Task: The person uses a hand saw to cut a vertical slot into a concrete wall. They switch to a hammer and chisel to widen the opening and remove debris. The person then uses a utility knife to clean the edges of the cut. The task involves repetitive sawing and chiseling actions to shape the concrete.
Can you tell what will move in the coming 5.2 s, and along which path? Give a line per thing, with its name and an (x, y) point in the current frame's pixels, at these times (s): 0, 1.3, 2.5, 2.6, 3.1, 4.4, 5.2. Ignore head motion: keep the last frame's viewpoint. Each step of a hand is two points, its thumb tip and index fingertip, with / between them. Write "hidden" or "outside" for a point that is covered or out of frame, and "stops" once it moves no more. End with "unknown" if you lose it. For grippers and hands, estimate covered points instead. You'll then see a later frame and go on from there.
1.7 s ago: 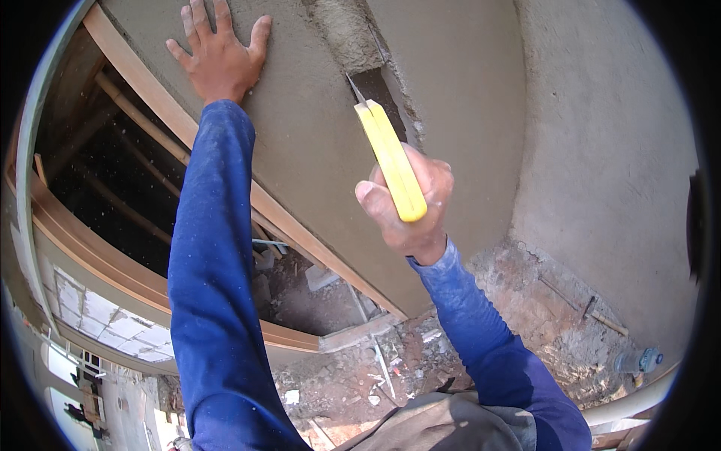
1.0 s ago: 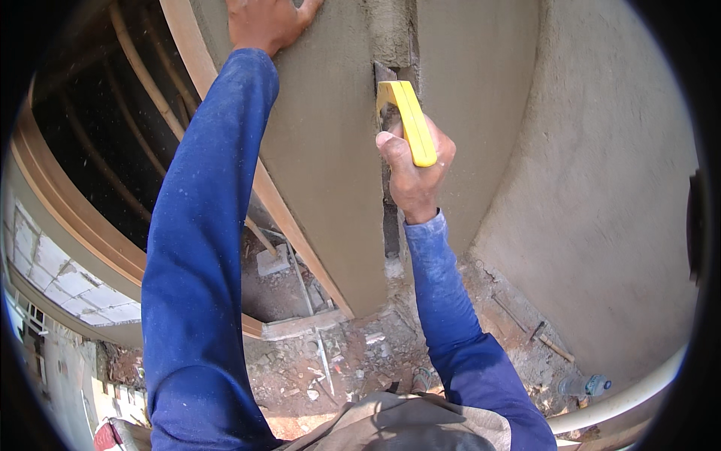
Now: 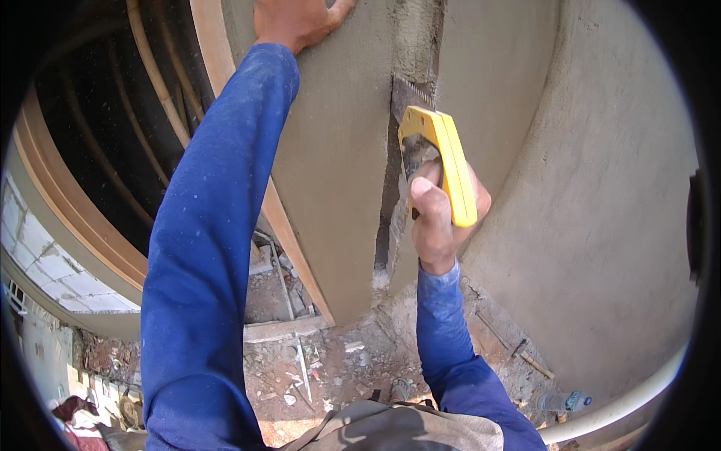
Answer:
hand saw with yellow handle: (421, 122) (412, 127) (402, 129) (399, 123) (398, 111) (403, 97) (444, 90)
left hand: (356, 0)/outside (453, 169)/(436, 171) (448, 162)/(427, 164) (431, 152)/(414, 156) (433, 155)/(414, 156) (439, 128)/(438, 149) (447, 127)/(440, 146)
right hand: (416, 178)/(423, 187) (411, 164)/(388, 148) (404, 157)/(387, 139) (401, 157)/(386, 139) (402, 145)/(384, 127) (418, 146)/(387, 135) (452, 323)/(445, 328)

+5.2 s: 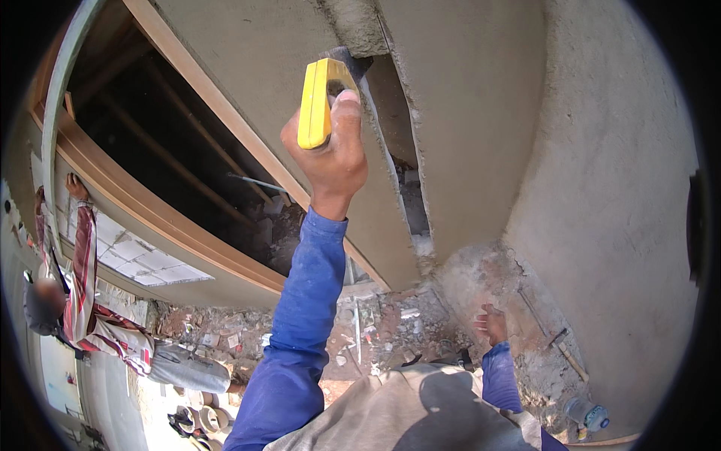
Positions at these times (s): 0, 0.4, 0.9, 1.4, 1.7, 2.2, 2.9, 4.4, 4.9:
hand saw with yellow handle: (330, 71) (330, 77) (314, 85) (312, 66) (323, 59) (327, 81) (335, 81) (308, 69) (319, 42)
left hand: (339, 102)/(346, 118) (330, 107)/(342, 123) (302, 123)/(318, 123) (324, 93)/(328, 108) (323, 90)/(333, 101) (312, 118)/(332, 149) (301, 130)/(337, 153) (308, 114)/(329, 132) (332, 60)/(339, 76)
right hand: (484, 299)/(479, 304) (496, 323)/(490, 325) (489, 338)/(484, 345) (495, 340)/(490, 343) (493, 341)/(488, 346) (493, 341)/(488, 346) (490, 343)/(483, 349) (486, 334)/(480, 341) (488, 319)/(482, 324)

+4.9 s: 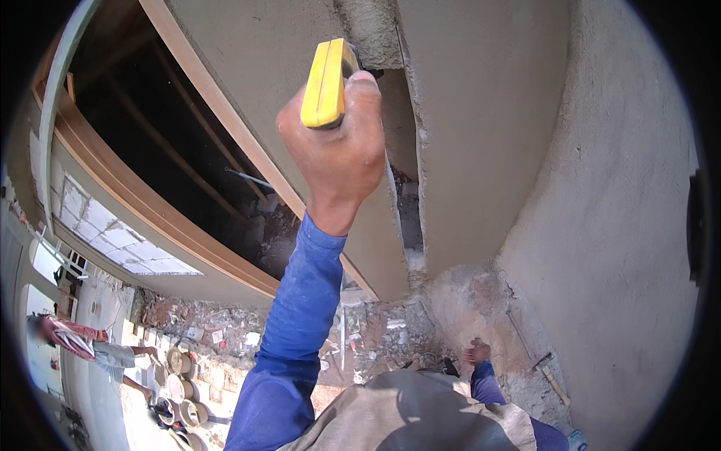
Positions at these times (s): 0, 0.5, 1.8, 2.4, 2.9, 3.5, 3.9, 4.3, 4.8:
hand saw with yellow handle: (336, 56) (365, 171) (383, 273) (378, 113) (366, 137) (369, 128) (373, 167) (377, 146) (379, 150)
left hand: (348, 79)/(353, 96) (388, 246)/(376, 262) (401, 398)/(365, 334) (293, 42)/(249, 8) (298, 42)/(249, 8) (301, 43)/(254, 8) (302, 41)/(254, 7) (303, 35)/(256, 2) unknown
right hand: (476, 338)/(469, 343) (475, 338)/(468, 342) (399, 298)/(395, 272) (396, 139)/(389, 128) (388, 162)/(385, 149) (388, 159)/(382, 145) (385, 179)/(379, 162) (392, 167)/(386, 149) (393, 171)/(388, 153)

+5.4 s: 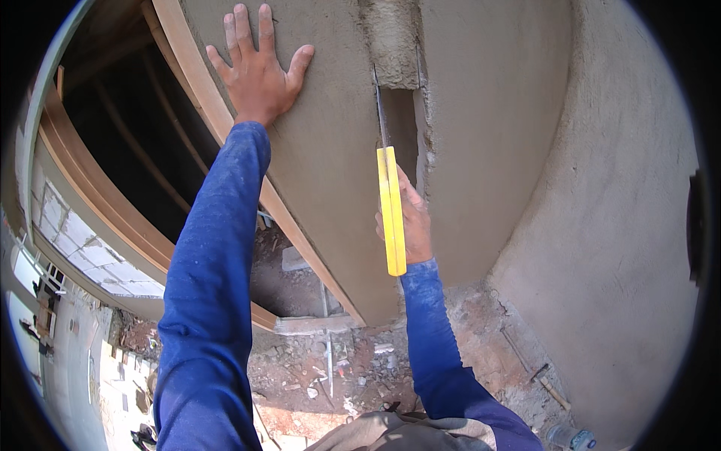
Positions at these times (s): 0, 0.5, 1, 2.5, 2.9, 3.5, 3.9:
hand saw with yellow handle: (385, 159) (384, 201) (384, 140) (453, 397) (400, 273) (399, 192) (389, 164)
right hand: (404, 180)/(390, 160) (398, 213)/(389, 188) (401, 183)/(386, 166) (493, 384)/(458, 392) (419, 361)/(410, 349) (413, 241)/(400, 237) (394, 165)/(388, 181)

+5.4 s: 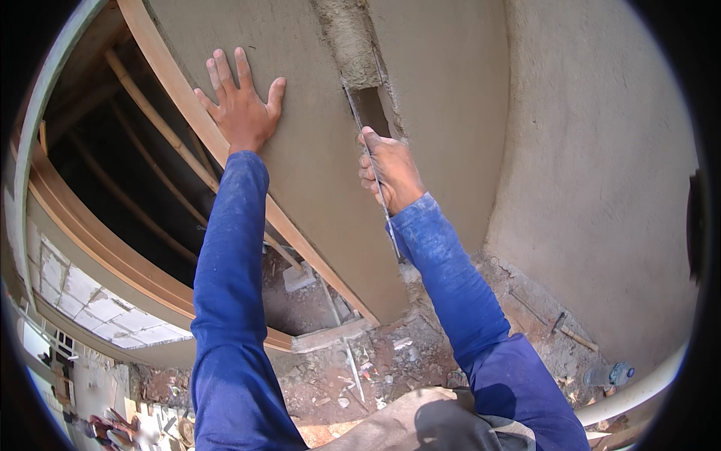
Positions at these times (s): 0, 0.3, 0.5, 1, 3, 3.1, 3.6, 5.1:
hand saw with yellow handle: (363, 133) (364, 126) (361, 128) (354, 120) (362, 102) (360, 103) (351, 78) (353, 74)
left hand: (284, 76)/(243, 45) (287, 75)/(245, 44) (291, 74)/(258, 61) (365, 172)/(343, 205) (383, 123)/(366, 155) (385, 133)/(366, 166) (385, 113)/(363, 143) (380, 107)/(359, 142)
right hand: (364, 117)/(362, 133) (368, 113)/(367, 136) (363, 117)/(359, 137) (354, 120)/(341, 130) (363, 98)/(352, 117) (360, 101)/(351, 121) (365, 84)/(367, 110) (362, 79)/(353, 100)

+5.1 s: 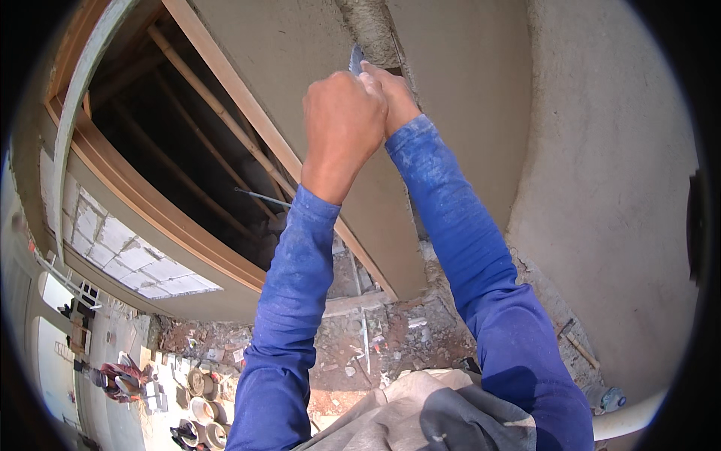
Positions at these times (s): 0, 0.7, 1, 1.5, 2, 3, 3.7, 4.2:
hand saw with yellow handle: (356, 60) (358, 76) (359, 73) (357, 54) (341, 59) (382, 109) (424, 79) (417, 69)
left hand: (372, 87)/(357, 116) (364, 93)/(352, 121) (366, 100)/(352, 129) (368, 76)/(352, 102) (357, 76)/(344, 107) (406, 189)/(396, 199) (459, 112)/(445, 133) (453, 95)/(439, 118)
right hand: (369, 64)/(361, 82) (364, 72)/(360, 89) (362, 70)/(364, 94) (361, 63)/(359, 80) (358, 49)/(358, 71) (395, 136)/(388, 152) (425, 96)/(411, 104) (422, 80)/(414, 80)

